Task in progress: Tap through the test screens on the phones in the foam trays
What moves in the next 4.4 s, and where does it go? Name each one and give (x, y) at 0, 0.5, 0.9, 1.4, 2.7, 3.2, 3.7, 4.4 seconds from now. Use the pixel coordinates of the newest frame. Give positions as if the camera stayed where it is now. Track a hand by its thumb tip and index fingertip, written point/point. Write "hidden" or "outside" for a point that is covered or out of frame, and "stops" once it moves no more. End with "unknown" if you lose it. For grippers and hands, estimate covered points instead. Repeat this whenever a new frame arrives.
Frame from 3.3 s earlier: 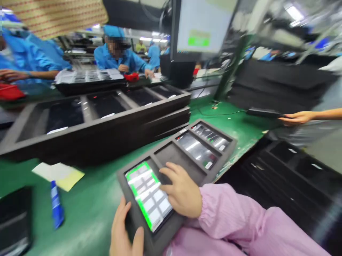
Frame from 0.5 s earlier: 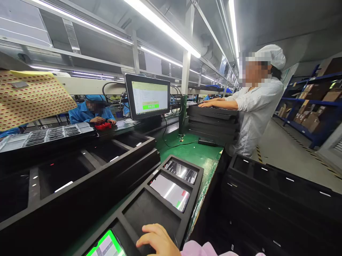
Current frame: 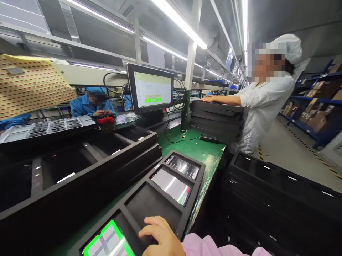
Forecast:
right hand: outside outside (120, 238)/(107, 242) (130, 255)/outside (129, 233)/(118, 241) outside outside outside

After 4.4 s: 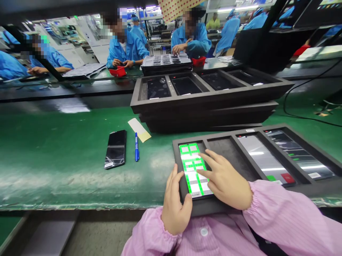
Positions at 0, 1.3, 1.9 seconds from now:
right hand: (210, 177)/(196, 172) (218, 197)/(201, 195) (215, 175)/(201, 174)

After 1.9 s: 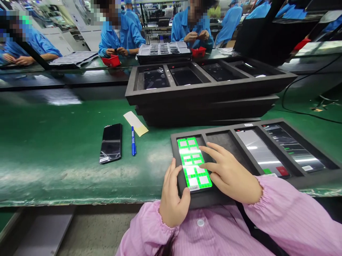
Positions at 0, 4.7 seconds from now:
left hand: (183, 187)/(182, 168) outside

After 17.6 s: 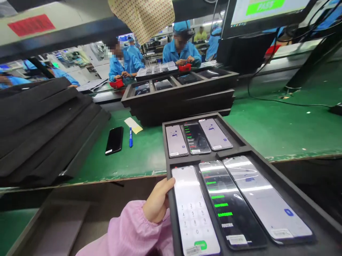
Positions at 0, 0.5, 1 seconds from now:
black foam tray holding six phones: (216, 178) (204, 160) (203, 159)
left hand: (179, 176)/(182, 179) (168, 157)/(166, 168) (165, 143)/(168, 141)

